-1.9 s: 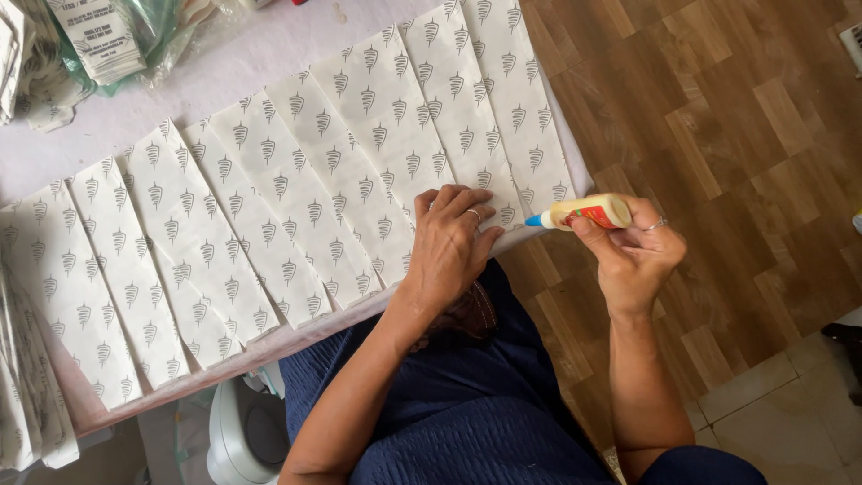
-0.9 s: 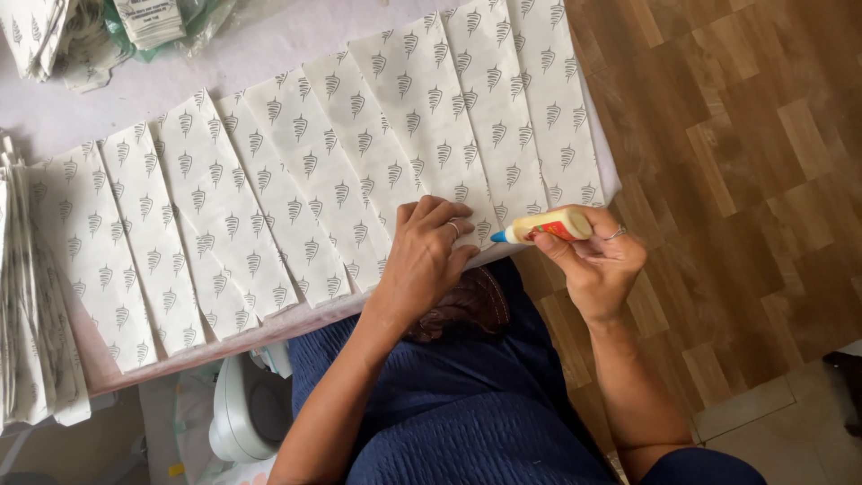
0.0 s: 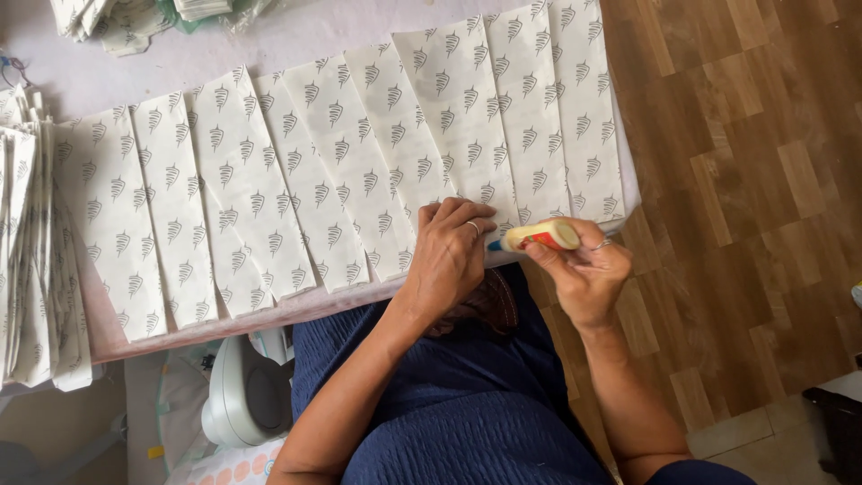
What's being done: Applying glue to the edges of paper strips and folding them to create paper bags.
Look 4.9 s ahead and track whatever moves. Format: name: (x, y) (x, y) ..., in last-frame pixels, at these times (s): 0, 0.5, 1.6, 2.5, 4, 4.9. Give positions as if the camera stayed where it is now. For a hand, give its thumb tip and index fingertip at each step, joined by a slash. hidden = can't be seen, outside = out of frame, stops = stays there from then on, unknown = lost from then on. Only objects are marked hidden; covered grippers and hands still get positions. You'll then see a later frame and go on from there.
small glue bottle with blue tip: (540, 237) (583, 234) (515, 241) (466, 249) (428, 261) (389, 262)
left hand: (483, 230)/(493, 233) (467, 233)/(484, 234) (439, 260)/(432, 247) (391, 269)/(386, 263) (325, 272)/(334, 268) (338, 287)/(331, 277)
right hand: (533, 243)/(552, 228) (580, 237)/(606, 226) (508, 248)/(523, 235) (459, 257)/(473, 239) (422, 266)/(428, 247) (386, 270)/(395, 251)

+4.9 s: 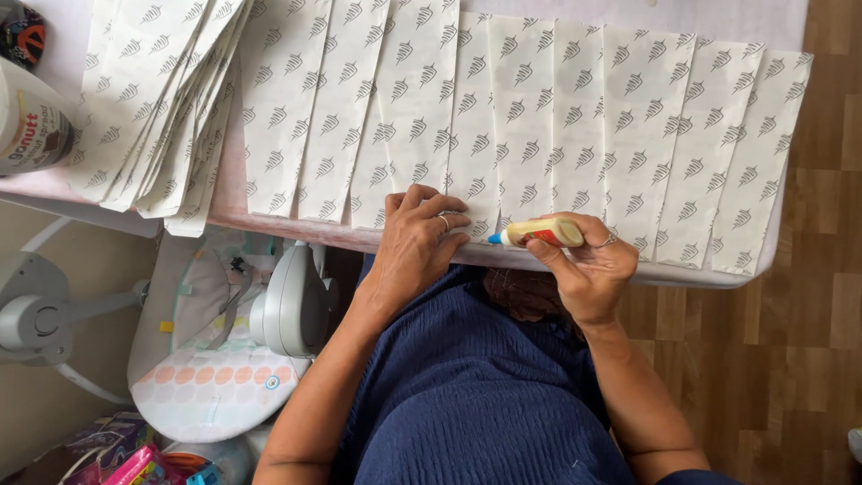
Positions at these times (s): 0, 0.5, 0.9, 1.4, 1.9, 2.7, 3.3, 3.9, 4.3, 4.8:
small glue bottle with blue tip: (540, 232) (532, 233) (486, 220) (476, 221) (441, 222) (442, 222) (427, 216) (394, 214) (390, 217) (424, 209)
left hand: (467, 237)/(468, 226) (447, 221)/(466, 228) (416, 215)/(415, 211) (426, 234)/(425, 209) (411, 247)/(423, 211) (395, 224)/(421, 212) (363, 220)/(364, 215) (358, 242)/(358, 218) (349, 221)/(362, 218) (307, 205)/(322, 202)
right hand: (534, 238)/(550, 224) (517, 240)/(532, 225) (475, 225)/(488, 208) (468, 228)/(482, 211) (430, 227)/(444, 215) (434, 228)/(447, 213) (403, 226)/(419, 208) (382, 223)/(394, 207) (380, 223)/(393, 209) (422, 214)/(432, 197)

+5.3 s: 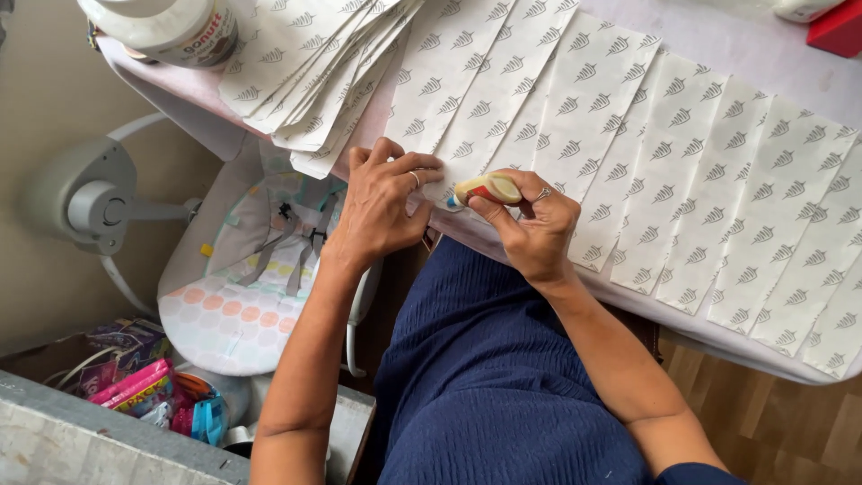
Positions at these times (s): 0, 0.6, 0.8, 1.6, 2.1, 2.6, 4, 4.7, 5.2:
small glue bottle with blue tip: (486, 190) (501, 189) (476, 186) (442, 163) (406, 146) (429, 156) (775, 47) stops
left hand: (429, 203)/(430, 192) (435, 196)/(439, 183) (433, 190)/(440, 183) (388, 176)/(394, 160) (378, 183)/(393, 160) (383, 170)/(393, 155) (715, 239)/(747, 237) (846, 376)/(859, 366) (852, 374)/(821, 367)
right hand: (475, 195)/(493, 185) (485, 194)/(502, 181) (462, 191)/(480, 178) (430, 170)/(448, 156) (391, 155)/(403, 139) (415, 161)/(429, 148) outside outside outside

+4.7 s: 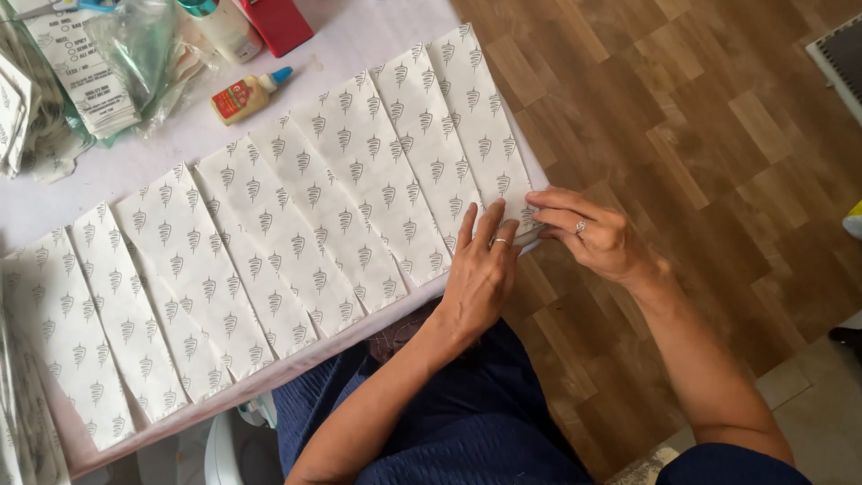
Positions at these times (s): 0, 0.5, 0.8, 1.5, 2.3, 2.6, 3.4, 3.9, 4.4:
left hand: (518, 240)/(513, 227) (515, 238)/(508, 244) (511, 235)/(505, 241) (523, 231)/(508, 224) (503, 247)/(514, 222) (473, 265)/(467, 244) (469, 255)/(463, 262) (461, 261)/(458, 252) (463, 260)/(466, 250)
right hand: (535, 225)/(530, 214) (540, 221)/(537, 222) (532, 215)/(545, 216) (529, 217)/(543, 207) (538, 200)/(532, 200) (481, 255)/(477, 237) (485, 243)/(496, 248) (483, 234)/(489, 235) (484, 231)/(483, 232)

